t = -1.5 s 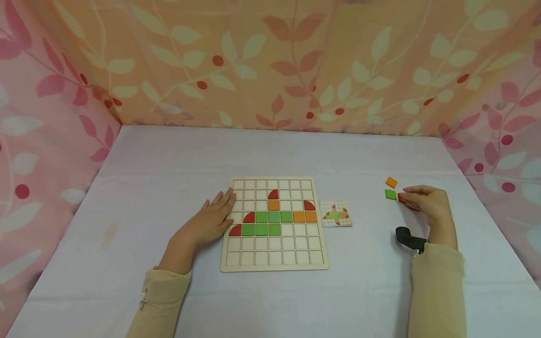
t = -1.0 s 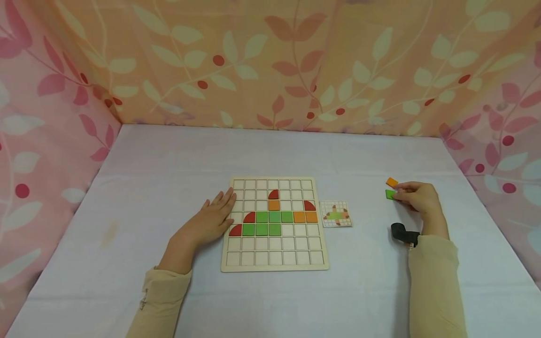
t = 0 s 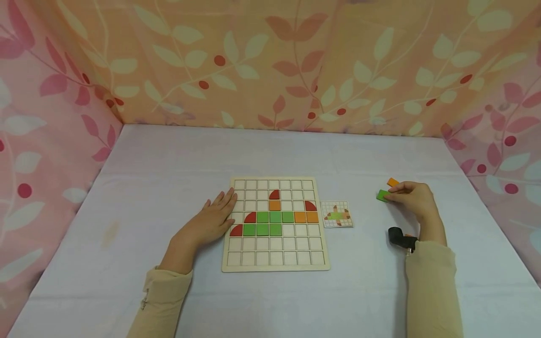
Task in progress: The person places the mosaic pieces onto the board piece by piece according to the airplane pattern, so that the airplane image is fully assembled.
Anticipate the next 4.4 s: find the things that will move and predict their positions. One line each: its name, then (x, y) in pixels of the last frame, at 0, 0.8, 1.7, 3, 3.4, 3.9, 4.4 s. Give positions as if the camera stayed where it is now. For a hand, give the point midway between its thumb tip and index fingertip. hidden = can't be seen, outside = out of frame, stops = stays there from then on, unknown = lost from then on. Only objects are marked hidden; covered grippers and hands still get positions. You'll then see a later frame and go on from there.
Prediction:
green square tile: (383, 195) (365, 191) (330, 197) (291, 228) stops
right hand: (388, 195) (369, 191) (334, 195) (294, 225) stops

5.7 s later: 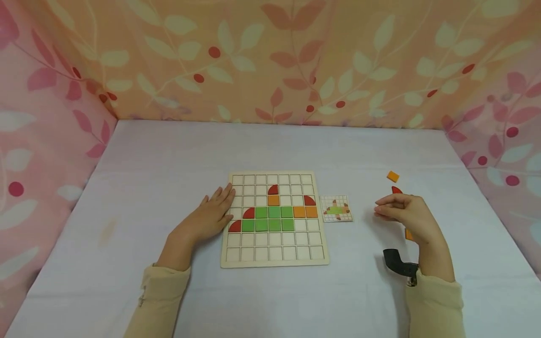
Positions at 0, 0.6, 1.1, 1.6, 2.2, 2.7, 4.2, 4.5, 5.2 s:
orange square tile: (409, 235) (409, 235) (411, 234) (406, 232) (399, 230) (382, 225) (319, 221) (306, 222) (300, 225)
right hand: (377, 207) (418, 223) (416, 232) (409, 232) (401, 230) (388, 224) (323, 219) (309, 220) (304, 222)

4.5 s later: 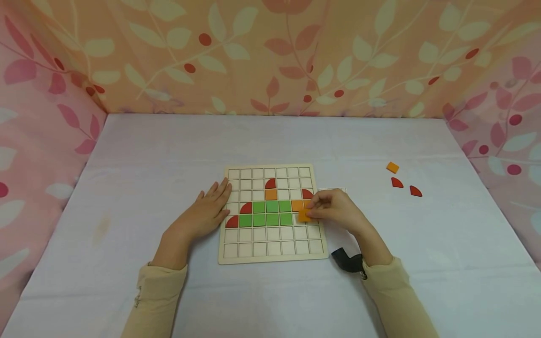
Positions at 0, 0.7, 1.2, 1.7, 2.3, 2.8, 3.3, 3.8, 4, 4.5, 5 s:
red quarter-circle tile: (415, 191) (415, 191) (415, 191) (415, 191) (415, 191) (415, 191) (416, 192) (415, 191) (413, 191) (412, 192) (404, 191)
right hand: (307, 214) (302, 217) (303, 218) (318, 210) (367, 193) (399, 188) (419, 188) (417, 187) (415, 187) (411, 192) (403, 189)

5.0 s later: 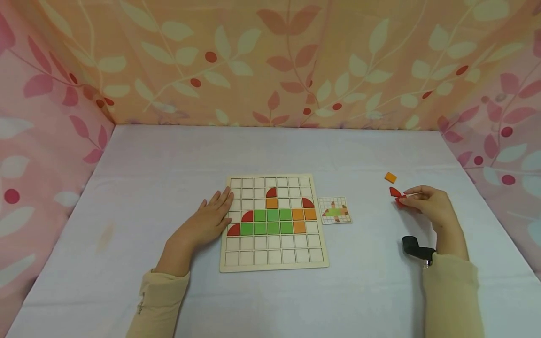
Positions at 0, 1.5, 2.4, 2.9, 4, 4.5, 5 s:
red quarter-circle tile: (402, 200) (332, 210) (311, 226) stops
right hand: (401, 198) (335, 208) (313, 224) (314, 225) (354, 190) (384, 177) (396, 176)

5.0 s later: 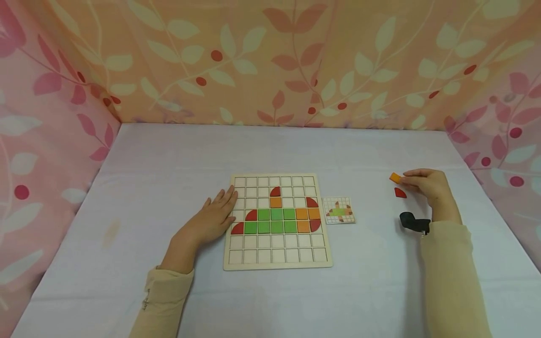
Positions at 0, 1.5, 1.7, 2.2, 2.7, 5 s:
orange square tile: (396, 177) (388, 169) (383, 169) (366, 179) (346, 189) (278, 241)
right hand: (401, 176) (393, 167) (388, 167) (372, 177) (351, 187) (280, 240)

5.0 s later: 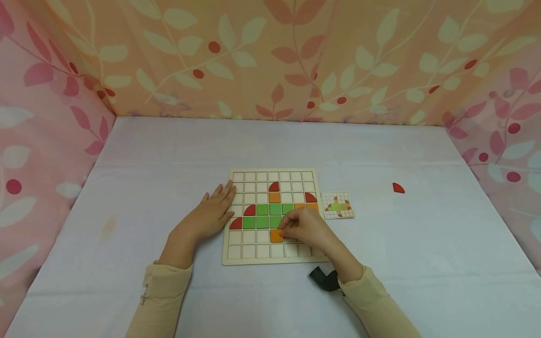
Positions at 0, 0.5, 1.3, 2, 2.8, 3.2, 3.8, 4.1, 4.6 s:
red quarter-circle tile: (398, 188) (398, 188) (398, 188) (398, 188) (398, 188) (397, 188) (394, 190) (386, 191) (351, 200)
right hand: (279, 235) (279, 235) (305, 220) (357, 198) (401, 189) (400, 188) (397, 190) (388, 189) (352, 197)

